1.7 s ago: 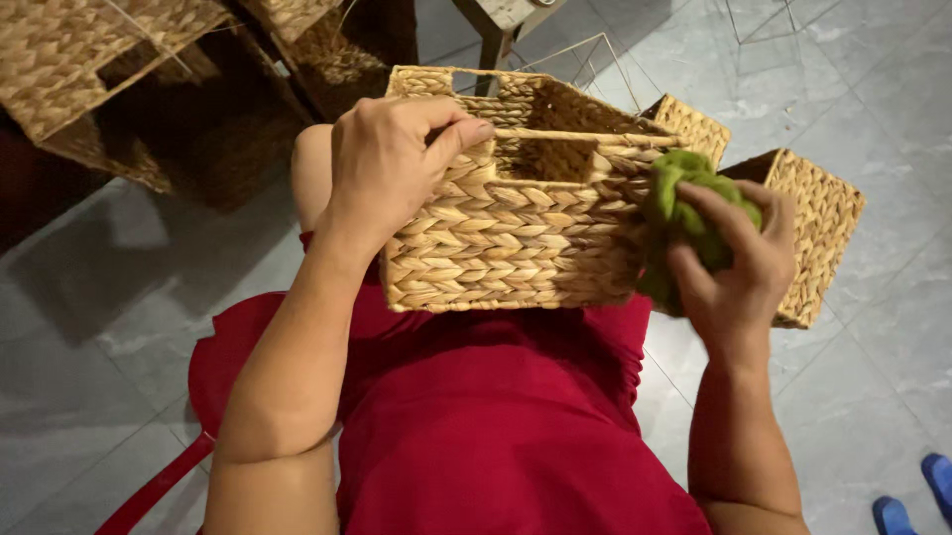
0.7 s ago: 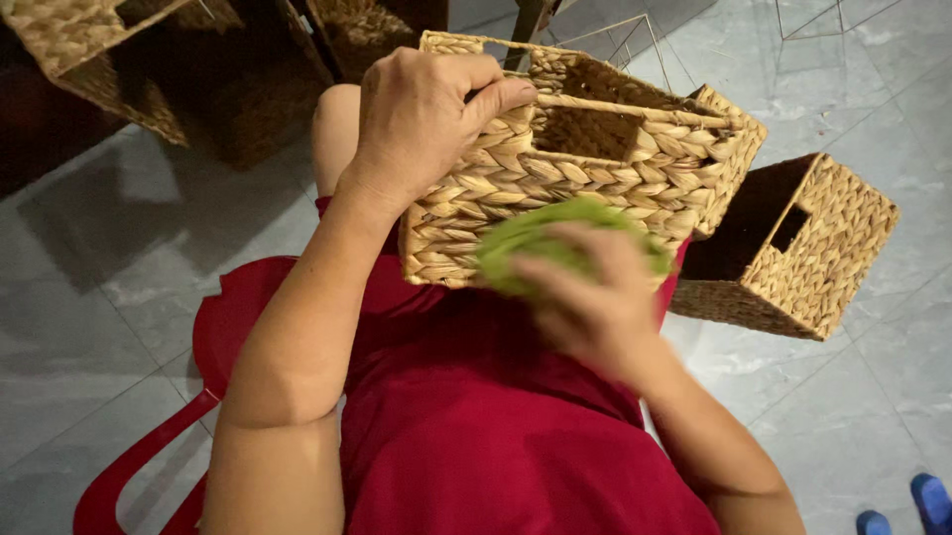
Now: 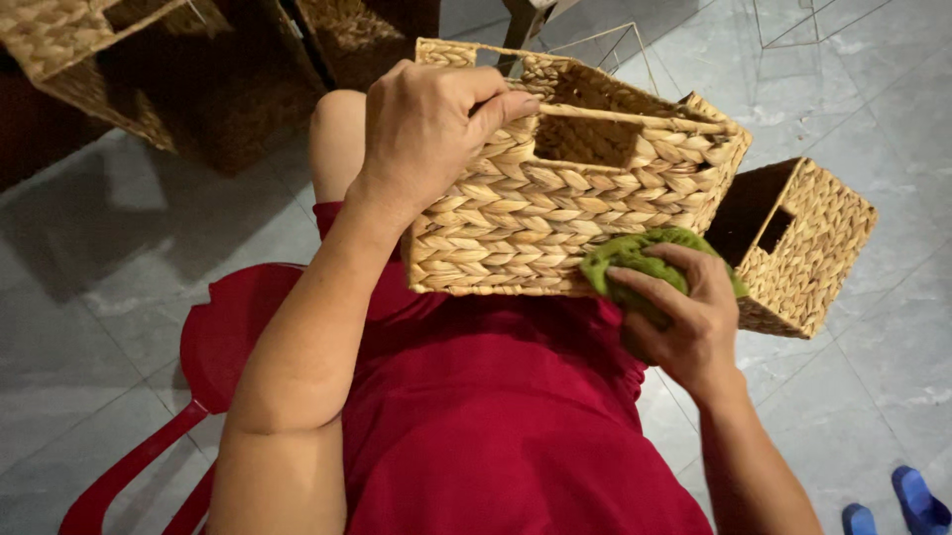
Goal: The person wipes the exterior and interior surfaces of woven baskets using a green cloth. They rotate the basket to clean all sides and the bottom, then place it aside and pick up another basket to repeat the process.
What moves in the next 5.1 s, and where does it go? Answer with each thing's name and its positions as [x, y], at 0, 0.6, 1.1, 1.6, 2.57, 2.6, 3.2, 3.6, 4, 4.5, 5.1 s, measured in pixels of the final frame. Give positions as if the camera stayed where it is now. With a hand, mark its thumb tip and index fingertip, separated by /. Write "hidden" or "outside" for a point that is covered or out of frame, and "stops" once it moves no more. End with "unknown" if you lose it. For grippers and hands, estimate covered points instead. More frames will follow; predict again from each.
rectangular woven basket: [562, 175] [567, 174] [564, 176] [566, 174] [556, 172] [556, 176] [550, 178] [550, 174] [546, 181] [557, 186] [551, 193]
green cloth: [652, 270] [630, 244] [519, 257] [654, 251] [555, 208] [572, 215] [491, 216] [585, 254] [556, 261] [649, 231] [697, 212]
left hand: [539, 104]/[505, 109] [539, 108]/[505, 113] [535, 104]/[510, 102] [534, 93]/[513, 89] [513, 101]/[497, 105] [513, 101]/[497, 108] [514, 100]/[499, 100] [510, 99]/[497, 95] [509, 98]/[497, 94] [521, 98]/[506, 91] [546, 104]/[544, 93]
right hand: [631, 307]/[621, 269] [611, 270]/[605, 216] [495, 311]/[455, 277] [635, 278]/[642, 236] [537, 241]/[524, 193] [553, 245]/[543, 197] [451, 265]/[418, 211] [557, 305]/[533, 271] [527, 311]/[502, 279] [631, 262]/[637, 218] [710, 209]/[737, 166]

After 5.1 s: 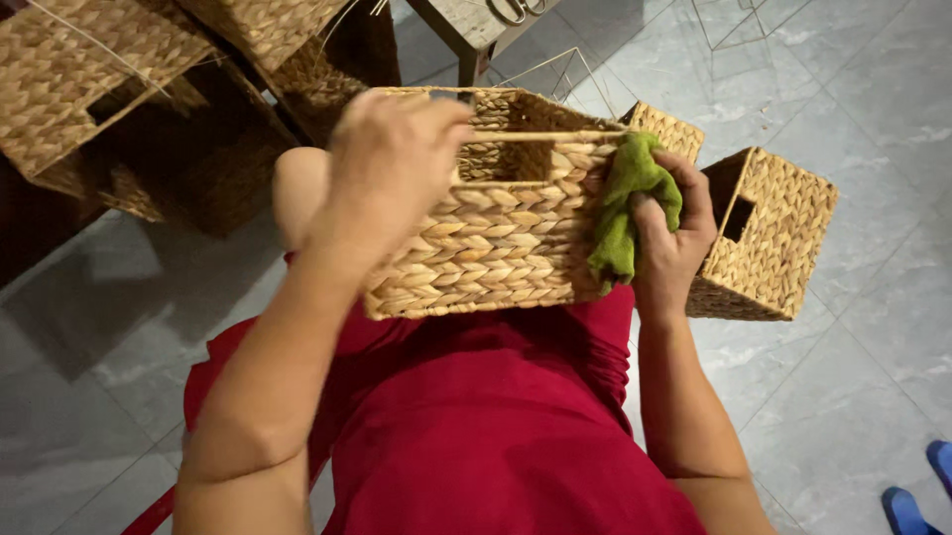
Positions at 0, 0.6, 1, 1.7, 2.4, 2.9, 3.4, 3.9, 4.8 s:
rectangular woven basket: [494, 208] [444, 226] [453, 238] [519, 184] [498, 181] [502, 179] [495, 185] [499, 183] [491, 195]
green cloth: [632, 205] [617, 223] [705, 178] [681, 249] [647, 208] [370, 208] [535, 181] [462, 176] [579, 153]
left hand: [471, 130]/[469, 121] [562, 130]/[543, 145] [181, 148]/[272, 184] [298, 74]/[336, 110] [300, 137]/[338, 157] [297, 131]/[335, 160] [327, 144]/[328, 166] [345, 143]/[330, 153] [337, 141]/[320, 151]
right hand: [643, 200]/[658, 158] [623, 201]/[618, 177] [718, 155]/[708, 114] [707, 240]/[701, 211] [651, 219]/[689, 176] [355, 257]/[306, 210] [539, 199]/[523, 151] [447, 220]/[410, 163] [561, 183]/[570, 125]

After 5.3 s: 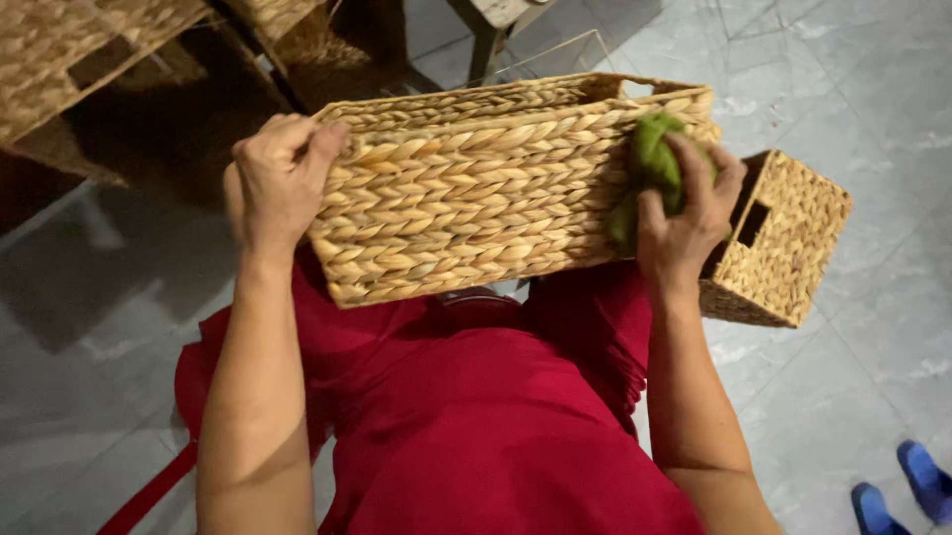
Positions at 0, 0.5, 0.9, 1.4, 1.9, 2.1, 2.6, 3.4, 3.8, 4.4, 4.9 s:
green cloth: [654, 171] [480, 206] [386, 218] [503, 218] [429, 254] [480, 256] [421, 281] [565, 241] [637, 219] [615, 209] [613, 155]
left hand: [340, 125]/[330, 143] [335, 123]/[322, 147] [327, 123]/[324, 140] [343, 126]/[336, 133] [339, 123]/[330, 131] [341, 124]/[336, 125] [340, 127]/[325, 143] [342, 123]/[328, 129] [345, 120]/[322, 141] [383, 117]/[368, 128] [378, 128]/[373, 130]
right hand: [655, 194]/[677, 140] [464, 237]/[441, 193] [363, 261]/[319, 214] [486, 249]/[462, 201] [408, 290]/[375, 256] [471, 286]/[435, 247] [415, 327]/[365, 300] [541, 261]/[549, 217] [629, 236]/[651, 190] [605, 220]/[619, 171] [594, 179]/[613, 126]

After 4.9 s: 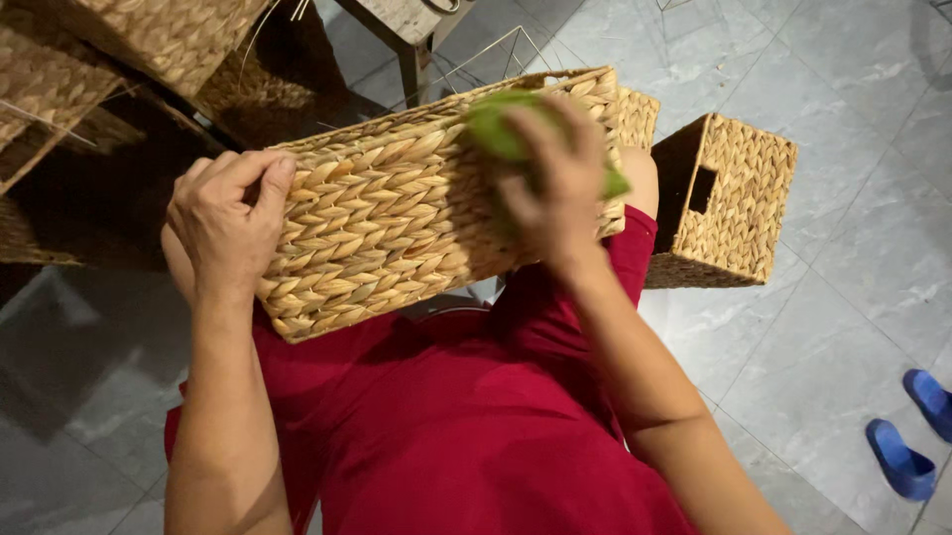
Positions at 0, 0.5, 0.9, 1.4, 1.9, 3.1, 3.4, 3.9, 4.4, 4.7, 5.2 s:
rectangular woven basket: [443, 202] [437, 206] [434, 202] [436, 195] [439, 197] [426, 203] [420, 208] [414, 210] [419, 205] stops
green cloth: [528, 146] [573, 124] [564, 142] [520, 181] [506, 217] [528, 214] [298, 238] [409, 190] [360, 250] [367, 257] [423, 259]
left hand: [284, 163]/[281, 165] [281, 162]/[279, 168] [278, 153]/[269, 160] [273, 153]/[267, 162] [272, 147]/[266, 159] [229, 137]/[267, 148] [197, 137]/[267, 150] [224, 140]/[268, 151] [247, 144]/[266, 153] [249, 143]/[265, 151] [256, 143]/[267, 151]
right hand: [517, 172]/[518, 118] [565, 131]/[568, 83] [555, 157]/[549, 110] [510, 203]/[490, 163] [484, 258]/[460, 217] [530, 233]/[514, 186] [296, 277]/[238, 245] [410, 211]/[373, 166] [357, 276]/[315, 248] [370, 287]/[325, 261] [415, 292]/[380, 274]

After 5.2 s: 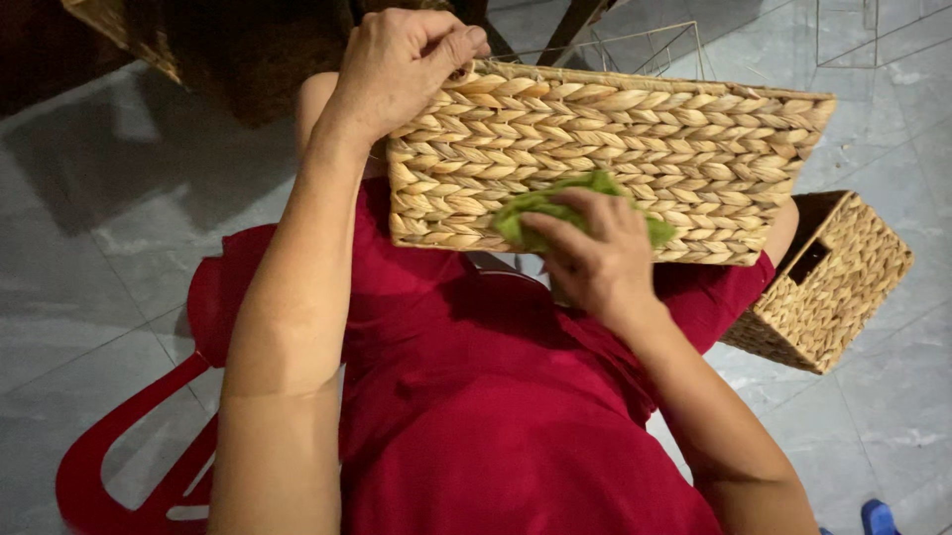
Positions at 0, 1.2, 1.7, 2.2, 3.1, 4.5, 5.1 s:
rectangular woven basket: [598, 163] [583, 167] [571, 165] [694, 142] [634, 131] [615, 145] [622, 130]
green cloth: [573, 217] [763, 235] [771, 248] [891, 237] [705, 265] [539, 140] [530, 194]
left hand: [482, 32]/[475, 45] [517, 53]/[500, 49] [812, 120]/[773, 113] outside outside/[505, 25] [491, 0]/[467, 49] [535, 1]/[520, 42]
right hand: [543, 245]/[528, 213] [776, 221]/[804, 183] [781, 234]/[809, 195] [921, 225]/[921, 184] [721, 265]/[748, 219] [493, 179]/[495, 114] [507, 263]/[483, 195]

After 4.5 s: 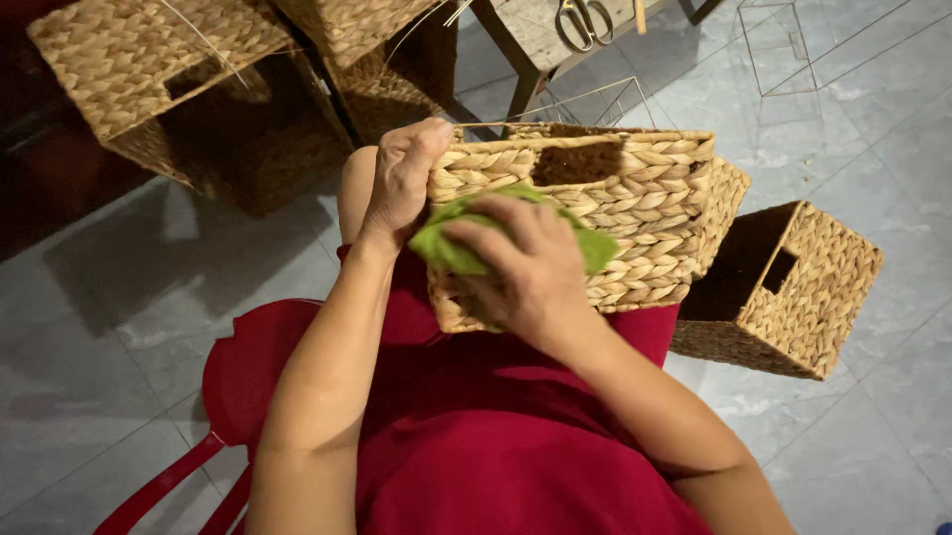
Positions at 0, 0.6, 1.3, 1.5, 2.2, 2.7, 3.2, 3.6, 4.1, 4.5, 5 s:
rectangular woven basket: [565, 226] [568, 215] [561, 230] [571, 231] [568, 229] [567, 228] [561, 242] [568, 237] [557, 242] [572, 214] [569, 206]
green cloth: [498, 233] [498, 278] [668, 246] [644, 198] [664, 168] [648, 205] [702, 242] [647, 250] [641, 269] [667, 253] [570, 278]
left hand: [442, 127]/[428, 163] [477, 127]/[471, 155] [543, 139]/[528, 135] [547, 137]/[531, 141] [542, 134]/[526, 143] [541, 134]/[524, 135] [535, 144]/[521, 146] [539, 141]/[528, 141] [535, 138]/[520, 139] [541, 117]/[527, 128] [535, 112]/[525, 117]
right hand: [464, 269]/[457, 220] [487, 340]/[455, 287] [660, 251]/[682, 203] [612, 219]/[625, 166] [651, 203]/[668, 152] [632, 237]/[644, 187] [700, 245]/[716, 201] [615, 271]/[616, 229] [610, 300]/[617, 253] [654, 278]/[655, 238] [541, 324]/[519, 280]

